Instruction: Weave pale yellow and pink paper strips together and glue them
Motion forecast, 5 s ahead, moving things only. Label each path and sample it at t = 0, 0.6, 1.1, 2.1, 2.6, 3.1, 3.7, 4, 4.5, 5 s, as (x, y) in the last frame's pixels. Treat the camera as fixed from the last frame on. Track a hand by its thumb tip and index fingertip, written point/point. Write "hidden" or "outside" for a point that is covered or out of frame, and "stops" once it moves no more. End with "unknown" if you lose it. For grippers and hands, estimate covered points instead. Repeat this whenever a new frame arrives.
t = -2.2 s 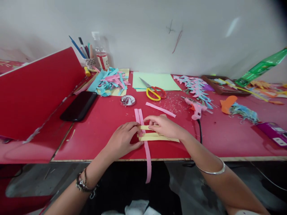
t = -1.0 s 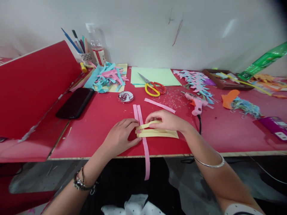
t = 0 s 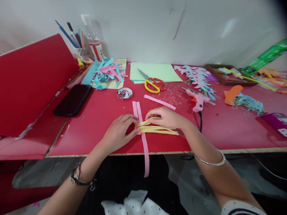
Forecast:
woven pale yellow and pink paper strips: (152, 127) (153, 127) (152, 126) (153, 126) (153, 126) (152, 126) (147, 128) (146, 129) (148, 129) (149, 129)
long folded pink paper strip: (144, 140) (144, 140) (144, 140) (150, 163) (215, 112) (178, 96) (159, 87) stops
left hand: (139, 128)/(138, 126) (138, 123)/(139, 125) (139, 127)/(138, 127) (139, 133)/(137, 129) (139, 134)/(136, 130) (138, 133)/(137, 129) (137, 138)/(138, 128) (135, 154)/(140, 133) (135, 163)/(140, 135) (145, 138)/(138, 134)
right hand: (149, 121)/(146, 122) (148, 121)/(145, 122) (148, 126)/(145, 122) (154, 166)/(146, 165) (218, 91)/(217, 100) unknown

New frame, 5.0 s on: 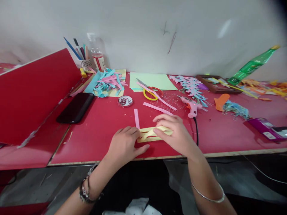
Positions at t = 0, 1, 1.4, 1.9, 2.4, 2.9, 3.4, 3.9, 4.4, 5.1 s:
woven pale yellow and pink paper strips: (150, 134) (150, 135) (151, 134) (150, 131) (150, 132) (144, 131) (151, 133) stops
folded pink paper strip: (158, 109) (158, 109) (158, 109) (158, 109) (158, 109) (158, 109) (158, 109) (156, 104) (155, 130) (146, 140)
left hand: (146, 144)/(140, 139) (136, 130)/(136, 139) (138, 131)/(136, 138) (139, 132)/(138, 137) (139, 129)/(136, 136) (142, 130)/(136, 137) (138, 129)/(135, 136) (137, 128)/(134, 136) (137, 127)/(134, 136) (136, 127)/(133, 139)
right hand: (154, 129)/(155, 133) (158, 138)/(158, 134) (161, 130)/(157, 127) (149, 130)/(142, 129) (158, 124)/(154, 126) (144, 125)/(143, 131) (159, 112)/(156, 107) (161, 109)/(162, 112) (158, 140)/(156, 141) (149, 149)/(141, 148)

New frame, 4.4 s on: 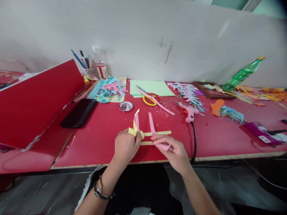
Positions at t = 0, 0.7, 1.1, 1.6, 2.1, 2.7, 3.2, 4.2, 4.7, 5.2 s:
woven pale yellow and pink paper strips: (147, 137) (149, 136) (149, 135) (149, 135) (149, 134) (153, 132) (153, 133) (153, 133) (155, 133) (157, 131)
folded pink paper strip: (154, 133) (146, 143) (145, 147) (151, 146) (147, 141) (153, 152) (153, 156) stops
left hand: (137, 132)/(134, 140) (136, 132)/(134, 143) (136, 131)/(134, 144) (136, 131)/(135, 142) (138, 132)/(136, 143) (139, 144)/(140, 137) (138, 144)/(141, 140) (144, 139)/(147, 136) (148, 135)/(151, 129) (157, 134)/(154, 129)
right hand: (158, 143)/(155, 144) (149, 152)/(142, 151) (149, 154)/(141, 153) (155, 153)/(147, 153) (153, 152)/(145, 152) (153, 153)/(145, 153) (152, 155)/(145, 155) (150, 149)/(144, 148) stops

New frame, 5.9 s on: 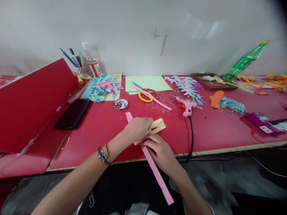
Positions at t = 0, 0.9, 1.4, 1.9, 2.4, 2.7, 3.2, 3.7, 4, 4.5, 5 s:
woven pale yellow and pink paper strips: (155, 127) (148, 131) (143, 132) (145, 132) (143, 134) (142, 135) (143, 135) (143, 135) (143, 133) stops
folded pink paper strip: (148, 155) (148, 149) (137, 129) (136, 129) (135, 128) (134, 127) stops
left hand: (150, 126)/(148, 127) (131, 130)/(131, 122) (129, 132)/(128, 124) (135, 137)/(136, 126) (137, 144)/(137, 131) (132, 139)/(136, 131) (133, 141)/(138, 132) (131, 141)/(136, 133) (108, 132)/(111, 125) (67, 123)/(58, 120) (65, 122)/(56, 119)
right hand: (145, 146)/(140, 146) (146, 138)/(142, 139) (141, 135)/(142, 132) (149, 134)/(145, 133) (144, 140)/(140, 133) (141, 143)/(137, 134) (140, 142)/(137, 135) (140, 141)/(137, 135) (141, 136)/(138, 133) (143, 136)/(138, 133) (142, 140)/(137, 132)

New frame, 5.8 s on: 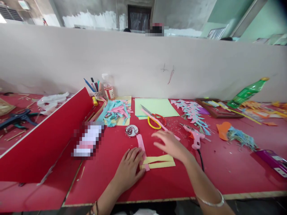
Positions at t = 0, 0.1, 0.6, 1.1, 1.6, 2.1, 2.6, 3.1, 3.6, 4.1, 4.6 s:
long folded pink paper strip: (160, 124) (154, 118) (153, 117) (161, 119) (165, 124) (165, 137) (166, 139) (166, 139) (164, 141) (162, 139) (163, 138)
folded pink paper strip: (143, 148) (141, 145) (142, 145) (141, 146) (141, 145) (142, 151) (142, 151) (142, 151) (142, 151) (140, 144) (138, 142)
left hand: (142, 168)/(145, 153) (143, 168)/(149, 154) (144, 170)/(151, 158) (144, 172)/(151, 160) (145, 170)/(151, 160) (93, 151)/(94, 141) (88, 149)/(87, 141) (82, 148)/(82, 140) (128, 167)/(132, 154) (149, 170)/(151, 158) (144, 165)/(145, 153)
right hand: (155, 142)/(151, 136) (158, 125)/(156, 119) (158, 121)/(158, 121) (158, 115)/(157, 116) (168, 132)/(165, 132) (166, 144)/(165, 143) (167, 146)/(166, 146) (167, 150)/(166, 149) (165, 150)/(164, 152) stops

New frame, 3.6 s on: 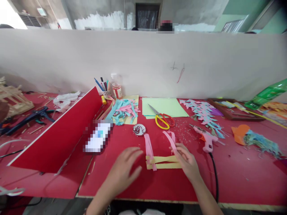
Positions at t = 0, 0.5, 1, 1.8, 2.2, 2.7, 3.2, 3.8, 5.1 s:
long folded pink paper strip: (172, 142) (171, 140) (172, 138) (168, 141) (167, 141) stops
folded pink paper strip: (150, 150) (148, 143) (145, 141) (146, 141) (146, 141) (146, 148) stops
left hand: (136, 165)/(140, 152) (156, 169)/(159, 158) (151, 164)/(153, 152) (151, 166)/(152, 154) (150, 164)/(153, 154) (118, 150)/(119, 142) (100, 142)/(92, 133) (91, 131)/(96, 128) (92, 132)/(97, 128)
right hand: (174, 151)/(172, 152) (174, 152)/(171, 151) (176, 151)/(172, 150) (176, 150)/(173, 143) (174, 152)/(170, 152) (174, 152)/(170, 152) (174, 152)/(170, 152) (175, 152)/(172, 152) (176, 152)/(174, 153)

